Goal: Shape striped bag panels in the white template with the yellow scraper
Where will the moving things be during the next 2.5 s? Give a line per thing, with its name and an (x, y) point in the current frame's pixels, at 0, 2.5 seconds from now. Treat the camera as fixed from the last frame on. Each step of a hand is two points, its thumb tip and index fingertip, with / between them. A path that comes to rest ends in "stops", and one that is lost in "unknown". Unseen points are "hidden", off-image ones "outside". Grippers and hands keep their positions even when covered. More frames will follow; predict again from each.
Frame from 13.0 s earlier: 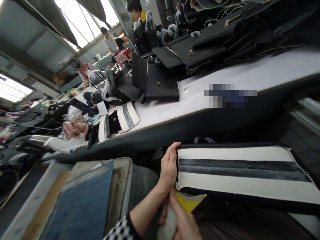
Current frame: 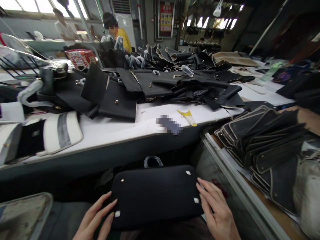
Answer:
black handbag with metal feet: (156, 197) (150, 201)
left hand: (109, 219)/(115, 203) (126, 203)/(124, 175)
right hand: (203, 198)/(196, 185) (178, 195)/(180, 169)

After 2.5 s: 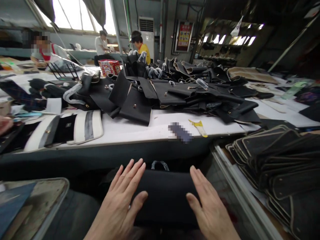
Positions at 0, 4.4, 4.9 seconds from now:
black handbag with metal feet: (162, 198) outside outside

